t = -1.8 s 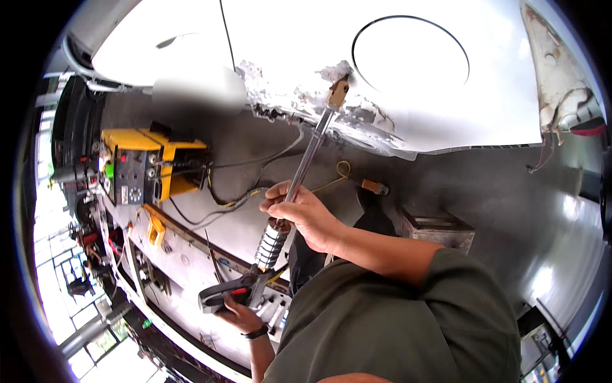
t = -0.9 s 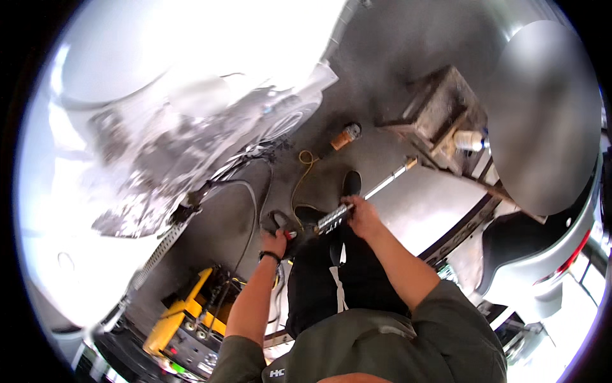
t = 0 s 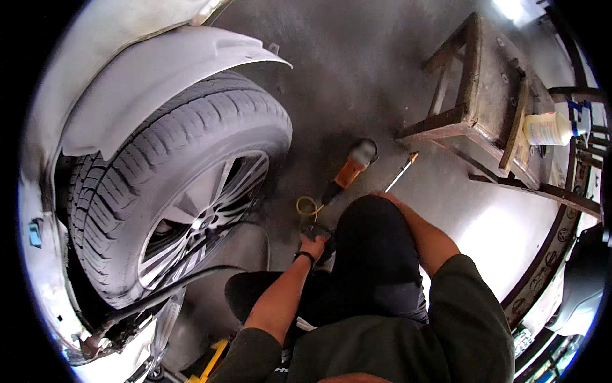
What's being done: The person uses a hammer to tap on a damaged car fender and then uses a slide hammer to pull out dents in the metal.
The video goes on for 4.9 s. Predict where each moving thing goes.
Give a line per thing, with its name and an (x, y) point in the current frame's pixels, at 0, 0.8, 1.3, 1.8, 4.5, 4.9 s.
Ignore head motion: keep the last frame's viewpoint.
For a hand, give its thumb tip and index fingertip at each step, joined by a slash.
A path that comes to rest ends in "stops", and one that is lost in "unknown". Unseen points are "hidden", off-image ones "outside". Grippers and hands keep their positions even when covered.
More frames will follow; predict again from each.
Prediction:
slide hammer dent puller: (391, 184) hidden hidden hidden hidden (406, 193)
left hand: (318, 235)/(304, 237) (129, 339)/(108, 332) unknown

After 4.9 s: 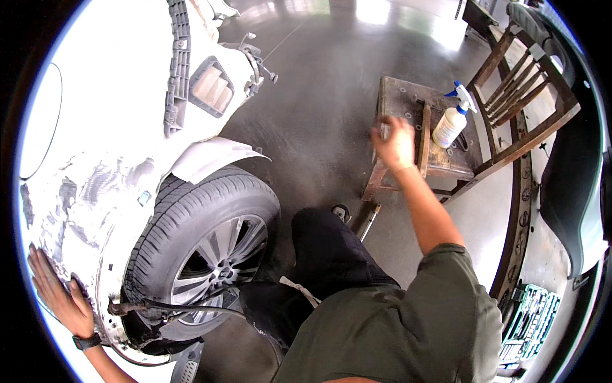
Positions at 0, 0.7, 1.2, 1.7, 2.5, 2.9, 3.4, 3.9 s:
wooden-handled body hammer: (425, 137) (427, 129) (253, 96) hidden hidden hidden hidden hidden
right hand: (372, 134)/(381, 122) (425, 129)/(435, 115) (287, 117)/(269, 98) (86, 232)/(87, 207) (69, 232)/(76, 212) (67, 225)/(76, 205) (72, 213)/(77, 193) (71, 214)/(75, 195)

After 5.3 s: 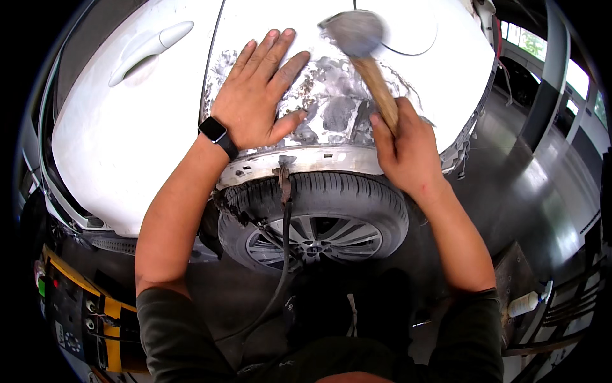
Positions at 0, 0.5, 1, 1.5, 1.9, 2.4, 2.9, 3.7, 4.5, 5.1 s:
wooden-handled body hammer: (377, 86) (385, 88) (382, 86) (394, 82) (385, 88) (395, 102) (396, 107) (421, 139) (405, 91) (413, 98)
left hand: (298, 105)/(305, 50) (296, 106)/(306, 53) (294, 105)/(306, 52) (298, 107)/(306, 56) (298, 104)/(306, 53) (296, 105)/(306, 54) (295, 102)/(305, 52) (318, 57)/(306, 6) (309, 89)/(307, 32) (318, 90)/(310, 32)
right hand: (376, 118)/(391, 116) (378, 116)/(392, 115) (377, 119)/(393, 120) (377, 115)/(393, 115) (376, 113)/(392, 114) (373, 116)/(389, 114) (376, 120)/(391, 119) (405, 167)/(409, 173) (400, 140)/(406, 137) (393, 139)/(406, 130)

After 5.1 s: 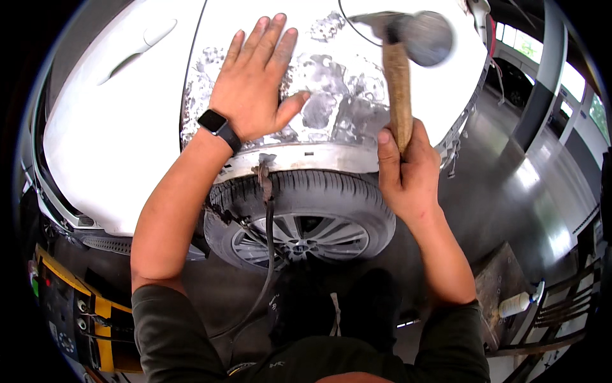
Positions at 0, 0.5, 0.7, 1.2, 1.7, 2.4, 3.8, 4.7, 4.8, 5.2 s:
wooden-handled body hammer: (399, 94) (364, 98) (377, 107) (381, 101) (386, 99) (376, 104) (353, 71) (351, 84) (352, 83) (338, 66)
left hand: (300, 86)/(292, 26) (301, 86)/(283, 27) (302, 86)/(284, 26) (299, 90)/(271, 29) (298, 93)/(269, 32) (288, 94)/(273, 31) (258, 92)/(254, 38) (253, 82)/(222, 34) stops
right hand: (376, 136)/(391, 126) (361, 132)/(376, 122) (360, 136)/(376, 124) (364, 136)/(377, 128) (366, 137)/(381, 126) (364, 142)/(377, 143) (348, 79)/(338, 110) (338, 103)/(343, 128) (341, 104)/(346, 130) (324, 86)/(333, 107)

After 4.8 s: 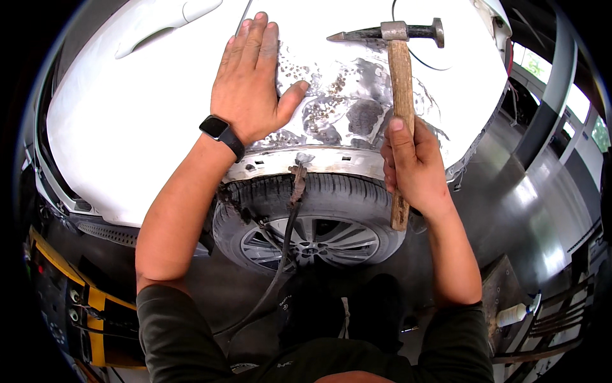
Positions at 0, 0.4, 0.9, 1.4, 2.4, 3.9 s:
wooden-handled body hammer: (402, 98) (390, 79) (401, 89) (399, 81) (475, 179) (467, 182)
left hand: (301, 81)/(271, 25) (297, 79)/(275, 23) (293, 80)/(272, 24) (291, 79)/(272, 24) (325, 21)/outside (336, 30)/outside
right hand: (391, 116)/(389, 141) (378, 97)/(377, 118) (388, 110)/(386, 127) (386, 105)/(383, 121) (468, 194)/(445, 205) (457, 201)/(431, 207)

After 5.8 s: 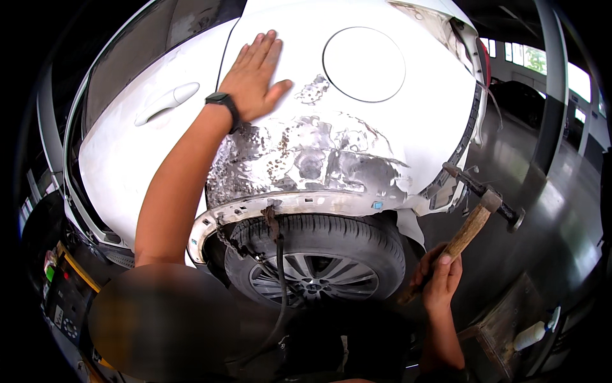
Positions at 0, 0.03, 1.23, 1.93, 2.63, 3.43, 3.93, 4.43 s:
wooden-handled body hammer: (465, 235) (464, 233) (417, 203) (296, 69) (290, 77) (303, 66) (295, 62) (315, 75)
left hand: (287, 81)/(278, 39) (289, 80)/(280, 38) (283, 110)/(294, 66) unknown
right hand: (448, 254)/(435, 255) (445, 253)/(433, 254) (388, 222)/(391, 215) (288, 105)/(310, 105) (290, 111)/(314, 109) (305, 98)/(330, 98) (304, 96)/(328, 96) (323, 107)/(345, 109)

